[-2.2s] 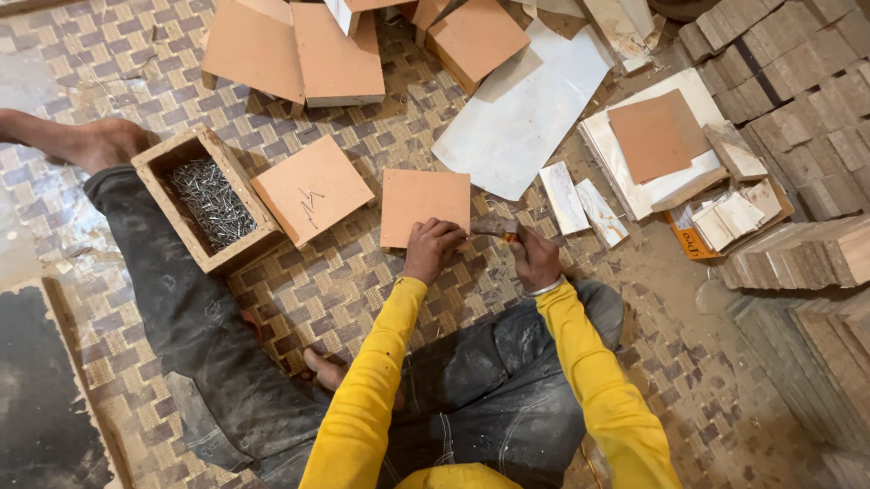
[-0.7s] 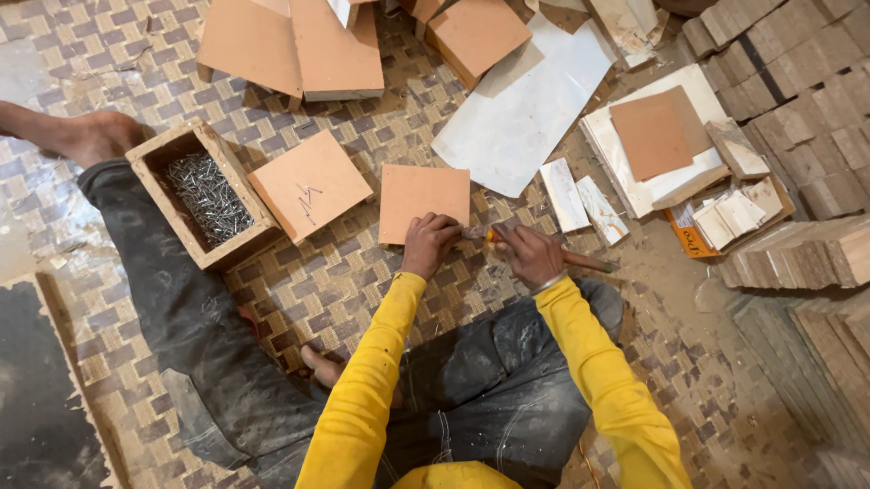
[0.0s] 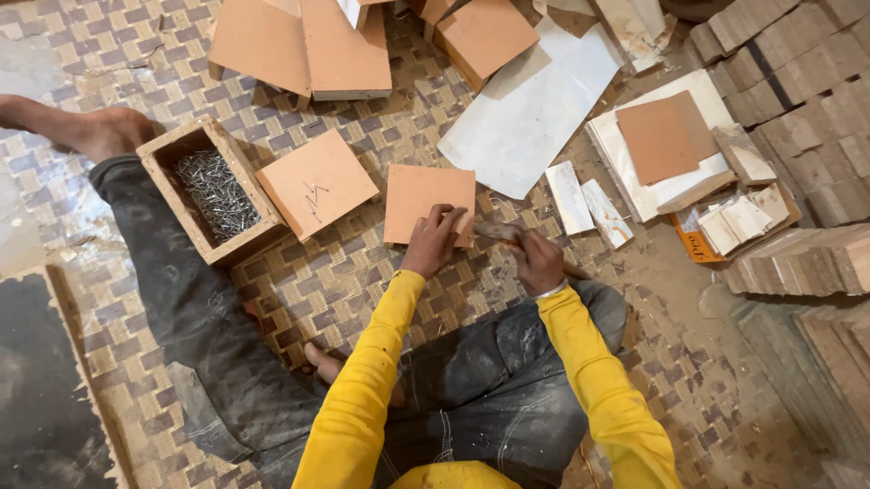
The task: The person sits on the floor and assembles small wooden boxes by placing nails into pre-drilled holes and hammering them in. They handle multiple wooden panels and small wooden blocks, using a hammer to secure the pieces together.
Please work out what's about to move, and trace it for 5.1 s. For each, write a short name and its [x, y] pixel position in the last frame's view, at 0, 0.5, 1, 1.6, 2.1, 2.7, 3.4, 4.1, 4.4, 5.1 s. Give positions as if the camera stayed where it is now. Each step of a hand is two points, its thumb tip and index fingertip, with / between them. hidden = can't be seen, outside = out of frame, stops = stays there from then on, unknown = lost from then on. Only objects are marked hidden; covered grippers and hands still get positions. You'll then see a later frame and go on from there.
wooden-handled hammer: [527, 247] [532, 248] [529, 240] [539, 247] [529, 242] [532, 248] [549, 279] stops
tan panel with wooden blocks attached: [430, 205] [430, 205] [430, 205] [430, 205] [430, 204] [429, 205] [431, 208] [435, 232] stops
left hand: [455, 237]/[462, 212] [450, 243]/[463, 215] [450, 242]/[463, 215] [448, 240]/[463, 214] [449, 241]/[463, 214] [448, 240]/[462, 214] [446, 244]/[468, 220] [469, 197]/[462, 192] [466, 201]/[468, 189] [323, 184]/[325, 185]
right hand: [503, 239]/[513, 234] [499, 246]/[503, 236] [512, 230]/[512, 228] [497, 245]/[496, 227] [494, 244]/[496, 229] [501, 248]/[501, 230] [475, 214]/[485, 186] [469, 221]/[478, 201] stops

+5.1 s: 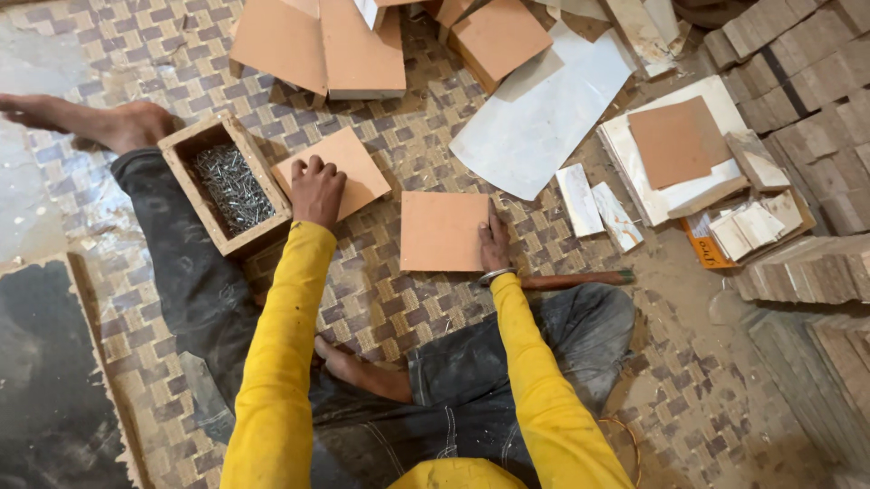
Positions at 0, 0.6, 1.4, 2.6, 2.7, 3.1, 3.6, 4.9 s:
wooden-handled hammer: [555, 281] [555, 281] [563, 283] [543, 220] [541, 222] [542, 220] [540, 225] [549, 218]
left hand: [336, 181]/[337, 182] [480, 203]/[479, 197] [480, 204]/[479, 197] [480, 204]/[480, 197] [479, 203]/[479, 196] [479, 204]/[480, 196] [478, 204]/[478, 197] [465, 212]/[464, 186]
right hand: [479, 218]/[492, 196] [479, 219]/[490, 200] [496, 248]/[501, 233] [532, 223]/[544, 217] [530, 225]/[544, 222] [529, 223]/[541, 217] [526, 226]/[543, 227] [544, 220]/[545, 215]

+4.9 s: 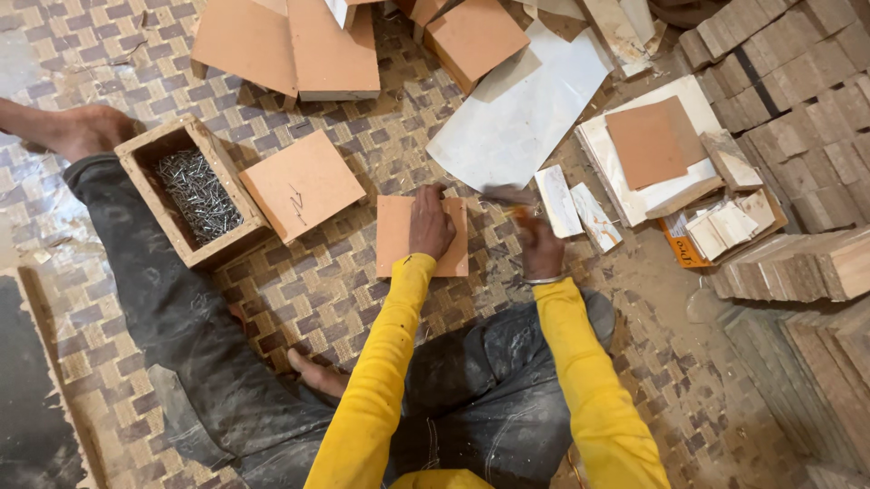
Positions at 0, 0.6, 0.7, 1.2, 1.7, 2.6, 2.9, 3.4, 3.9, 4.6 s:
wooden-handled hammer: [527, 221] [526, 206] [554, 197] [534, 207] [528, 247] stops
tan panel with wooden blocks attached: [421, 236] [423, 234] [424, 235] [422, 234] [420, 232] [423, 269] outside [439, 11] stops
left hand: [443, 216]/[441, 189] [445, 215]/[444, 191] [444, 214]/[443, 190] [440, 213]/[438, 191] [433, 219]/[435, 207] [414, 236]/[409, 226] [411, 189]/[423, 194] [462, 313]/[463, 308] stops
right hand: [522, 223]/[524, 218] [524, 216]/[533, 212] [549, 206]/[551, 197] [525, 206]/[532, 207] [522, 243]/[533, 229] [516, 247]/[515, 224] [513, 253]/[516, 226] [512, 237]/[525, 220] [592, 180]/[623, 168] [634, 198]/[637, 188]

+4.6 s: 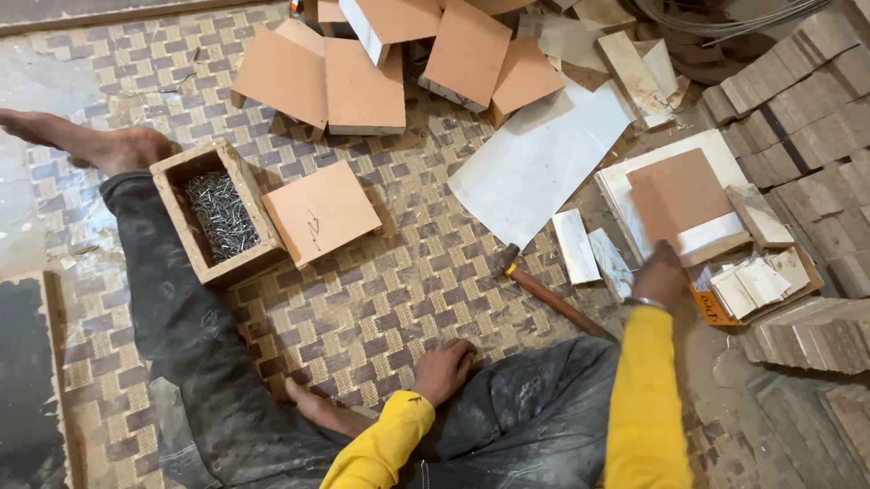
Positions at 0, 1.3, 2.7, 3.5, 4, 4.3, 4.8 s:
square tan panel: [669, 204] [374, 225] [385, 232] stops
white rectangular wooden block: [575, 246] [575, 239] [426, 271] [430, 271] [430, 271] [430, 271] [433, 252]
left hand: [471, 357]/[472, 352] [379, 249]/[395, 249] [392, 262]/[407, 263] stops
right hand: [657, 250]/[660, 239] [572, 264]/[596, 239] [416, 283]/[434, 243] [423, 277]/[442, 256] [423, 277]/[443, 251] stops

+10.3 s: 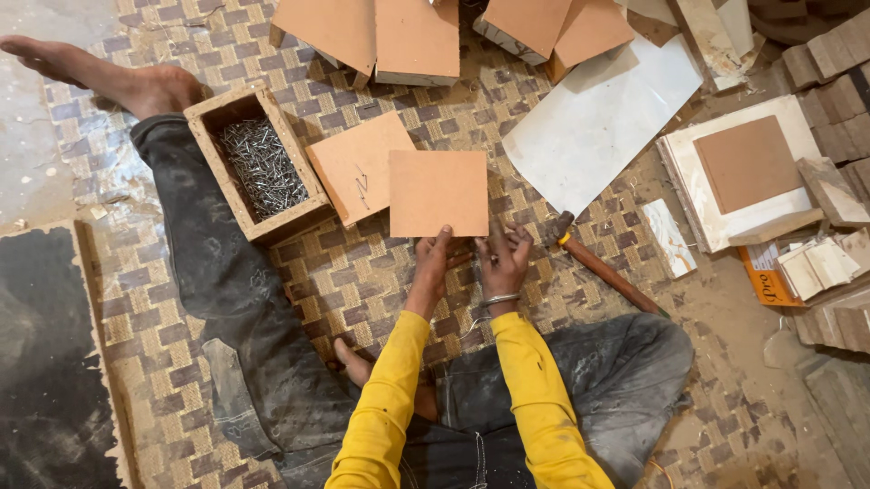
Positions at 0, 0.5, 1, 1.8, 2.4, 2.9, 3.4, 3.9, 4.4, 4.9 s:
wooden-handled hammer: [600, 266] [600, 266] [600, 266] [600, 266] [600, 266] [599, 266] [552, 233] [536, 254] [544, 252] [545, 249]
left hand: [447, 227]/[459, 235] [411, 241]/[410, 243] [325, 161]/[329, 155] [476, 225]/[473, 218] [479, 224]/[478, 217] [477, 227]/[480, 217] [478, 228]/[479, 218] [480, 232]/[480, 215] [480, 226]/[479, 216] [479, 225]/[478, 217]
right hand: [476, 241]/[491, 220] [476, 234]/[479, 220] [478, 234]/[481, 222] [486, 241]/[482, 227] [485, 241]/[493, 239] [573, 274]/[592, 251] [539, 232]/[547, 237] [520, 253]/[538, 253] [531, 248]/[542, 245] [532, 249]/[543, 245]

